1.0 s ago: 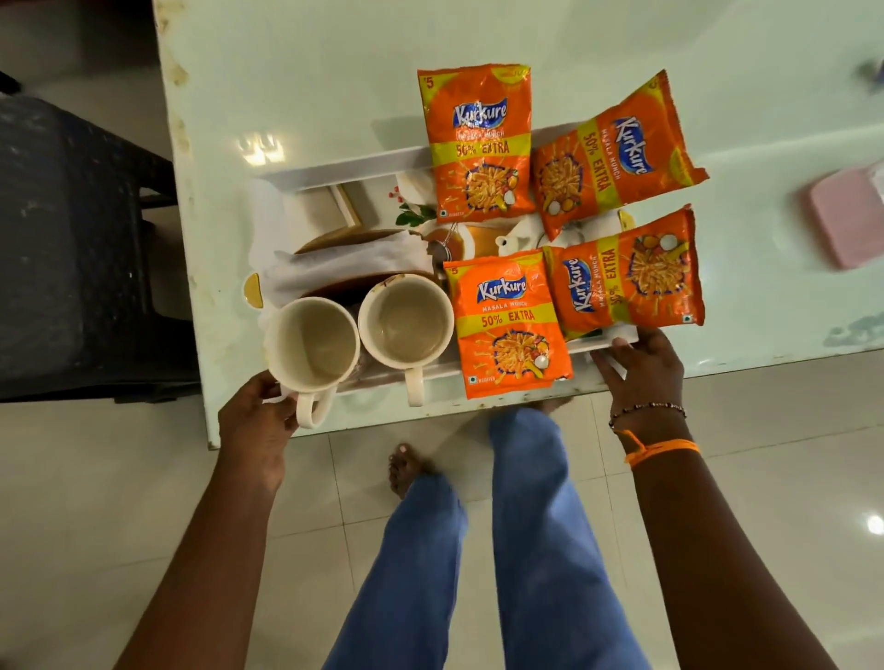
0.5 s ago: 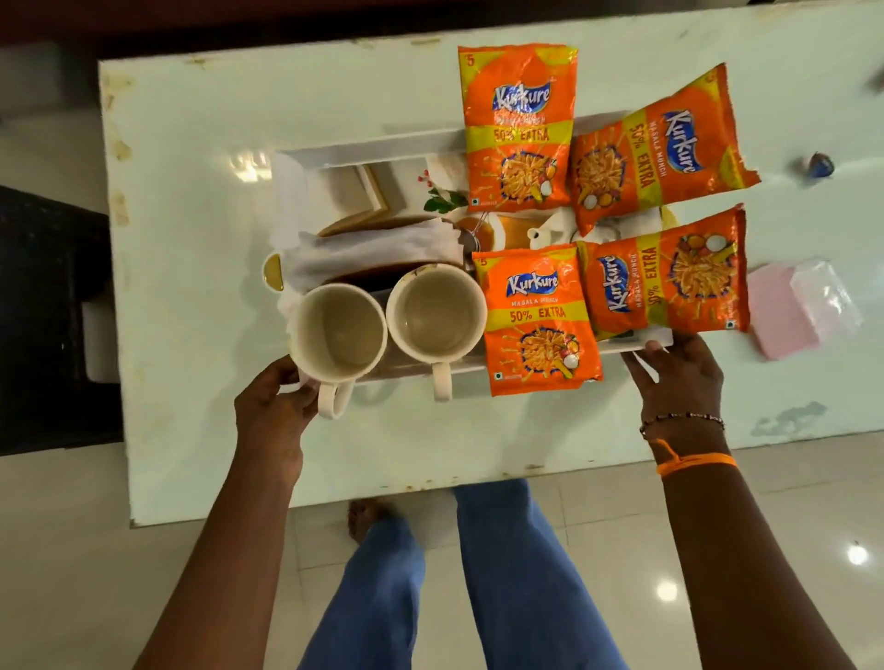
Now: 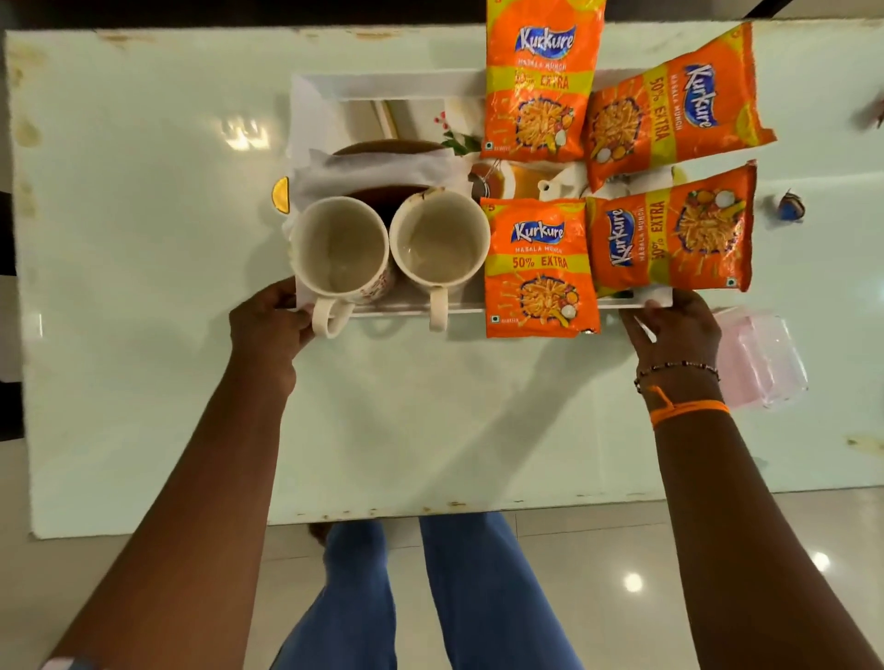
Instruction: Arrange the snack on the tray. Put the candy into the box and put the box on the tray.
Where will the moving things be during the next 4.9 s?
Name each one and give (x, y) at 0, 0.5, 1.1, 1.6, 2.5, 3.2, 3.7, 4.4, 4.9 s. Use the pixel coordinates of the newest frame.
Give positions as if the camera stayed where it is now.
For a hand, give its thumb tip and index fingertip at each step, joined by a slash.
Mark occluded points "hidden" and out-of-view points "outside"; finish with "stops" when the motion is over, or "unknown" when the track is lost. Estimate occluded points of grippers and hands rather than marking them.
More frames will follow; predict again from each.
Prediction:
clear plastic box: (764, 358) (764, 358) (751, 372) (786, 423) (832, 361) (838, 304) (858, 225) (844, 269) (801, 350)
pink box lid: (739, 359) (739, 359) (703, 349) (763, 387) (801, 359) (801, 359) (801, 359) (801, 359) (793, 358)
red wrapped candy: hidden outside outside outside outside (833, 308) (858, 232) hidden hidden
blue and gold wrapped candy: (790, 207) (790, 207) (790, 207) (790, 207) (790, 207) (782, 218) (841, 230) (839, 269) (790, 344)
red wrapped candy: (879, 113) (879, 113) (879, 113) (879, 113) (879, 113) (879, 113) (879, 113) (851, 242) hidden
left hand: (319, 317)/(311, 284) (347, 350)/(341, 323) (627, 455)/(631, 442) (815, 420)/(756, 361) (838, 404)/(804, 310) (853, 348)/(801, 263) (875, 275)/(825, 184) (881, 317)/(824, 229) (824, 393)/(766, 299)
right hand: (638, 305)/(649, 285) (651, 318)/(650, 294) (747, 368)/(791, 357) (841, 397)/(826, 385) outside (811, 226)/(777, 208) outside outside/(865, 262) (785, 347)/(804, 319)

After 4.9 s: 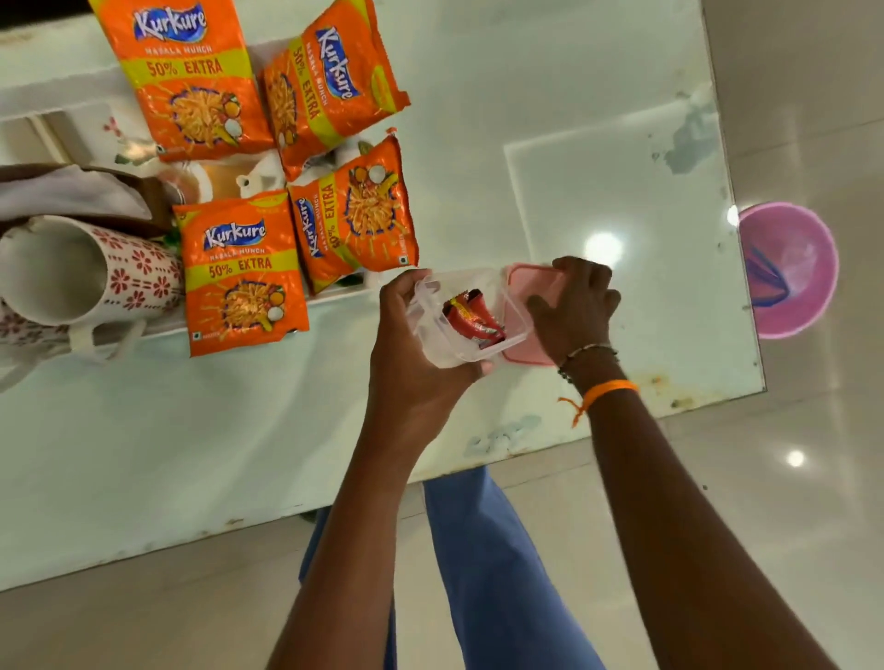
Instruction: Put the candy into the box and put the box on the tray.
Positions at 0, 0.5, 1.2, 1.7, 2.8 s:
clear plastic box: (467, 318) (312, 430) (85, 545) (37, 571) outside
pink box lid: (536, 314) (442, 337) (13, 561) (24, 578) outside
blue and gold wrapped candy: (466, 312) (315, 428) hidden hidden hidden
left hand: (499, 357)/(431, 270) (337, 471)/(279, 382) (97, 586)/(65, 468) (23, 655)/(27, 501) outside
right hand: (532, 302)/(555, 268) (441, 302)/(469, 291) (33, 622)/(110, 474) (100, 609)/(79, 509) outside

